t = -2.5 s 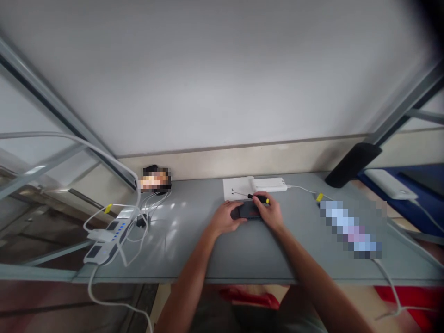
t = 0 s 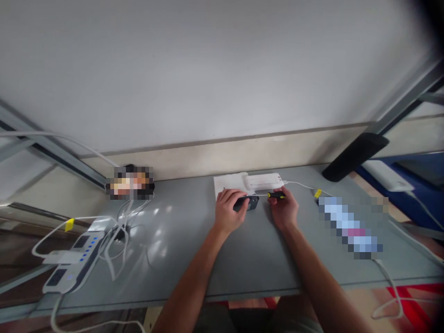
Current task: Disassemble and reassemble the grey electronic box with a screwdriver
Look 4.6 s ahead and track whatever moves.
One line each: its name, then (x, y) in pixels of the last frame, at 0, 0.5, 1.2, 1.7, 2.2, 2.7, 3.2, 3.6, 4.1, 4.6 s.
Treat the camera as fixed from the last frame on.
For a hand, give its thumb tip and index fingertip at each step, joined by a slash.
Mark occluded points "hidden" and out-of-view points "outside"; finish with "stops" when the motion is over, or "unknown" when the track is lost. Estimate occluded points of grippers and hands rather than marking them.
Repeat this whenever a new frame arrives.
black and yellow screwdriver: (271, 195) (271, 194) (269, 194) (270, 195) (271, 195) (266, 185) (284, 185) (280, 186) (270, 182) (271, 178)
left hand: (248, 199)/(248, 197) (245, 197)/(246, 196) (243, 197)/(244, 197) (243, 198)/(244, 198) (243, 199)/(245, 199) (246, 200)/(247, 200) (253, 207)/(251, 197) stops
right hand: (282, 187)/(280, 191) (280, 188)/(280, 191) (280, 187)/(279, 191) (281, 188)/(279, 192) (282, 189)/(280, 193) (276, 175)/(271, 169) (299, 170)/(295, 173) (289, 170)/(288, 174) (275, 174)/(268, 173) (287, 170)/(278, 173)

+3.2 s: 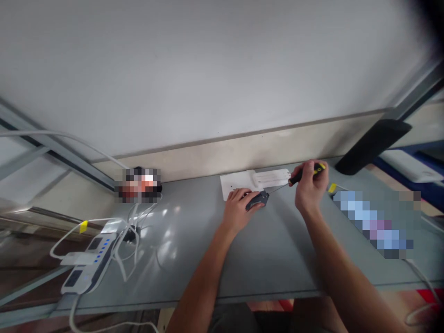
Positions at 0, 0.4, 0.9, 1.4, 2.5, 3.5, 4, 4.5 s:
black and yellow screwdriver: (295, 179) (290, 180) (280, 176) (279, 173) (259, 178) stops
left hand: (263, 204)/(259, 193) (261, 202)/(261, 194) (262, 202)/(264, 196) (260, 203)/(264, 196) (232, 188)/(234, 186) (236, 190)/(238, 189) (238, 193)/(240, 192) (238, 193)/(240, 192)
right hand: (310, 162)/(306, 166) (300, 163)/(299, 167) (285, 167)/(278, 167) (297, 163)/(287, 168) (273, 170)/(265, 173) stops

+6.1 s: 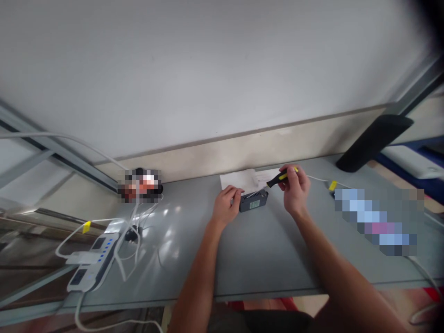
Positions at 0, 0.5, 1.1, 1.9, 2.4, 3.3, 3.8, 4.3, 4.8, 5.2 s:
grey electronic box: (253, 201) (254, 200) (254, 201) (255, 201) (254, 201) (262, 197) (263, 202) (262, 211) (262, 207) (258, 202)
black and yellow screwdriver: (273, 181) (269, 185) (251, 186) (255, 181) (263, 178) (270, 180) (278, 176) (279, 176) (285, 175) (284, 176)
left hand: (241, 191)/(247, 193) (242, 192)/(247, 197) (241, 193)/(246, 200) (242, 192)/(247, 200) (242, 201)/(248, 197) (253, 200)/(254, 201) (255, 202)/(255, 202) (248, 199)/(251, 202) (262, 223)/(261, 199) (253, 198)/(254, 203)
right hand: (290, 168)/(281, 173) (281, 172)/(274, 175) (255, 183)/(245, 171) (263, 173)/(251, 172) (269, 167)/(264, 168) (277, 165)/(273, 171) (288, 165)/(284, 169) (289, 166)/(285, 170) (296, 165)/(291, 169) (294, 165)/(290, 169)

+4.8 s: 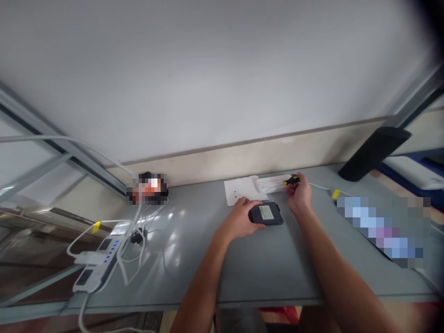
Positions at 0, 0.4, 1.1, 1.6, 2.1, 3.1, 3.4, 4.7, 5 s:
black and yellow screwdriver: (288, 182) (287, 183) (254, 183) (259, 181) (255, 184) (262, 183) (275, 180) (276, 188) (274, 186)
left hand: (266, 230)/(264, 205) (257, 204)/(258, 210) (233, 192)/(240, 199) (235, 193)/(234, 190) (233, 192)/(234, 193) (243, 196)/(242, 199) (235, 193)/(242, 193) (248, 202)/(252, 205) (248, 203)/(251, 206)
right hand: (298, 173)/(294, 177) (297, 173)/(293, 177) (263, 178)/(260, 180) (269, 175)/(264, 178) (265, 177)/(260, 180) (271, 174)/(265, 177) (290, 169)/(281, 174) (288, 172)/(281, 180) (285, 174)/(279, 179)

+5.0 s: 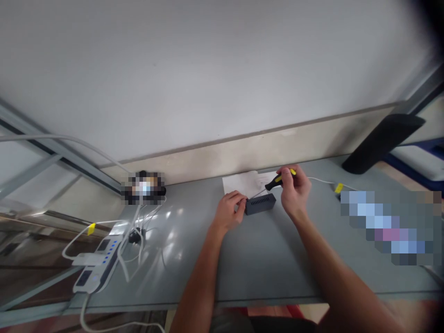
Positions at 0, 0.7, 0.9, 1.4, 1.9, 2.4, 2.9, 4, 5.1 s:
black and yellow screwdriver: (273, 183) (259, 186) (257, 185) (263, 177) (254, 181) (255, 179) (258, 177) (286, 173) (284, 176)
left hand: (246, 200)/(250, 203) (246, 201)/(250, 204) (247, 201)/(250, 205) (233, 190)/(240, 195) (230, 192)/(233, 192) (234, 195)/(236, 193) (235, 191)/(236, 193) (236, 191)/(240, 186) (259, 206)/(260, 198)
right hand: (285, 170)/(278, 175) (263, 183)/(257, 169) (262, 183)/(255, 173) (271, 168)/(270, 168) (259, 175)/(260, 175) (264, 171)/(262, 173) (267, 170)/(266, 171) (306, 162)/(299, 162) (295, 166)/(282, 161)

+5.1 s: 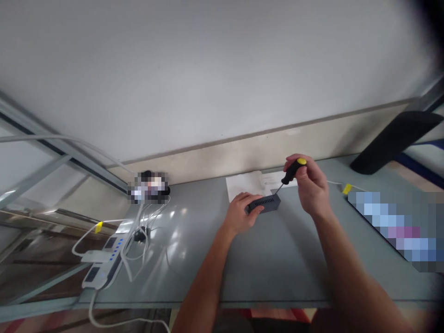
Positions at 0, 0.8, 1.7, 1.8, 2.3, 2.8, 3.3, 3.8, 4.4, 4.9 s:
black and yellow screwdriver: (289, 176) (294, 178) (295, 177) (295, 179) (291, 180) (295, 176) (275, 182) (273, 184) (293, 175) (301, 176)
left hand: (263, 207)/(264, 198) (263, 207)/(264, 199) (245, 194)/(253, 198) (245, 194)/(252, 199) (249, 197)/(258, 200) (258, 207)/(259, 197) (259, 207)/(254, 198) (258, 206)/(253, 201) (244, 193)/(245, 195) (235, 193)/(238, 189)
right hand: (300, 166)/(287, 161) (302, 162)/(297, 169) (304, 166)/(298, 170) (304, 166)/(299, 170) (297, 166)/(296, 175) (316, 166)/(304, 167) (287, 168)/(280, 171) (285, 169)/(278, 172) (310, 161)/(300, 166) (313, 159)/(306, 167)

